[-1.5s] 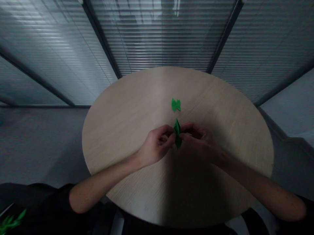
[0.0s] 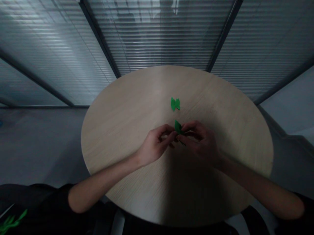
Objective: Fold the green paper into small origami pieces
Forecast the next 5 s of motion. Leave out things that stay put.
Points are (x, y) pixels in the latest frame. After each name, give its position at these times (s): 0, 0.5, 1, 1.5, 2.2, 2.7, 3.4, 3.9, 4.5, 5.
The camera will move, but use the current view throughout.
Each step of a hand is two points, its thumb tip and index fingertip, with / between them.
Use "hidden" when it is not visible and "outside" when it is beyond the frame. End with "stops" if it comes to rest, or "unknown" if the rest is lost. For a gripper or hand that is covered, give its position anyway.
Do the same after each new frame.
folded green origami paper: (178, 130) (178, 130) (176, 132) (176, 133) (176, 131) (177, 131) (178, 131) (177, 132) (173, 132) (173, 133)
left hand: (177, 133)/(177, 137) (176, 132)/(176, 136) (174, 137)/(173, 134) (175, 136)/(174, 133) (178, 134)/(176, 132) (182, 138)/(174, 137) (181, 138)/(176, 138) (180, 134)/(175, 133) (182, 136)/(173, 138) (175, 126)/(173, 138)
right hand: (177, 136)/(182, 132) (178, 135)/(180, 133) (178, 136)/(177, 134) (178, 135)/(175, 136) (178, 132)/(177, 136) (178, 134)/(176, 137) (177, 134)/(176, 138) (175, 137)/(176, 140) (173, 139)/(173, 148) (173, 139)/(173, 148)

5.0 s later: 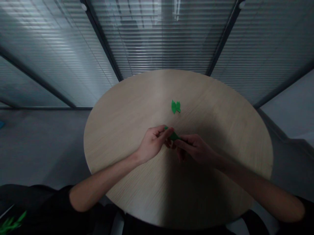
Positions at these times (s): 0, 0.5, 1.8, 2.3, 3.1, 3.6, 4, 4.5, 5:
folded green origami paper: (173, 135) (172, 134) (173, 133) (174, 134) (173, 133) (170, 131) (169, 130) (169, 130) (175, 133)
left hand: (176, 128)/(173, 140) (172, 126)/(171, 138) (176, 132)/(175, 137) (178, 132)/(175, 137) (178, 131)/(176, 135) (174, 130)/(170, 136) (172, 127)/(169, 135) (172, 128)/(169, 135) (175, 130)/(173, 136)
right hand: (173, 141)/(174, 150) (175, 139)/(175, 149) (176, 138)/(179, 149) (178, 135)/(179, 147) (177, 136)/(177, 147) (176, 136)/(176, 146) (177, 136)/(176, 146) (184, 126)/(178, 138) (176, 139)/(177, 147)

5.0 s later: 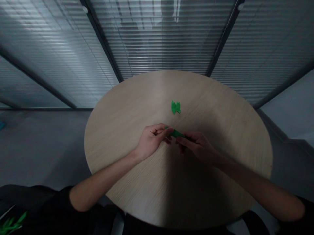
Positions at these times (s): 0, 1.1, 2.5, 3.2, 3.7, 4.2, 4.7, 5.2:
left hand: (175, 130)/(173, 136) (170, 131)/(174, 124) (172, 137)/(176, 135) (172, 137)/(175, 135) (172, 137)/(174, 136) (173, 139)/(176, 134) (176, 145)/(182, 139) (176, 147)/(183, 139)

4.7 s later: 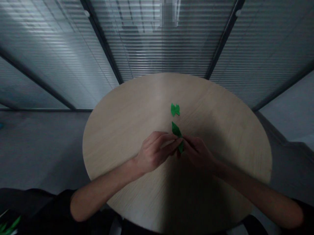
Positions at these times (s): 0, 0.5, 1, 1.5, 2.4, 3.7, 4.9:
folded green origami paper: (178, 135) (179, 135) (178, 133) (183, 127) (177, 133) (174, 133) (175, 135)
left hand: (175, 148)/(181, 142) (175, 150)/(182, 142) (175, 148)/(181, 140) (176, 150)/(184, 142) (176, 137)/(177, 140) (177, 136)/(173, 143) (179, 138)/(173, 143)
right hand: (177, 139)/(172, 152) (180, 140)/(174, 147) (184, 135)/(175, 144) (184, 131)/(177, 138) (178, 135)/(167, 148) (175, 141)/(174, 150) (176, 137)/(176, 140)

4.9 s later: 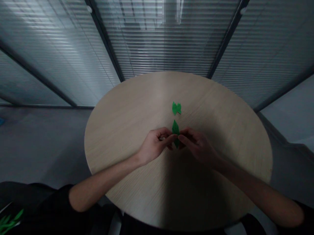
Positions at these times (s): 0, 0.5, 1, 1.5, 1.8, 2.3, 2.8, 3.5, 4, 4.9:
folded green origami paper: (176, 134) (177, 133) (177, 134) (177, 134) (177, 134) (176, 134) (179, 138) stops
left hand: (180, 136)/(174, 142) (180, 137)/(177, 142) (180, 137)/(176, 143) (177, 137)/(175, 142) (175, 138)/(177, 132) (176, 140)/(179, 132) (178, 140)/(180, 133) (172, 142)/(178, 136) (170, 141)/(179, 137) (173, 140)/(179, 139)

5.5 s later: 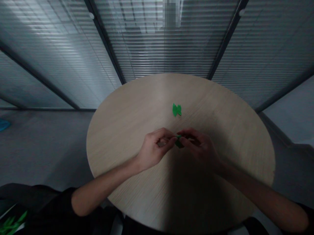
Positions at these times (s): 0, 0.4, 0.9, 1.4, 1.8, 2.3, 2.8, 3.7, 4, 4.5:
folded green origami paper: (179, 142) (178, 143) (178, 145) (177, 142) (179, 136) (177, 137) (178, 132) (177, 135) (178, 137) (179, 145)
left hand: (177, 139)/(176, 142) (179, 138)/(175, 143) (180, 139)/(176, 143) (180, 139)/(177, 141) (177, 136)/(174, 137) (178, 138)/(175, 142) (177, 136)/(174, 131) (174, 138)/(174, 138) (175, 138)/(174, 138) (176, 134)/(177, 133)
right hand: (179, 138)/(178, 137) (179, 139)/(180, 142) (179, 138)/(180, 145) (180, 137)/(180, 142) (178, 140)/(179, 143) (180, 139)/(180, 146) (179, 136)/(177, 141) (182, 136)/(182, 136) (179, 140)/(179, 140) (177, 143)/(178, 146)

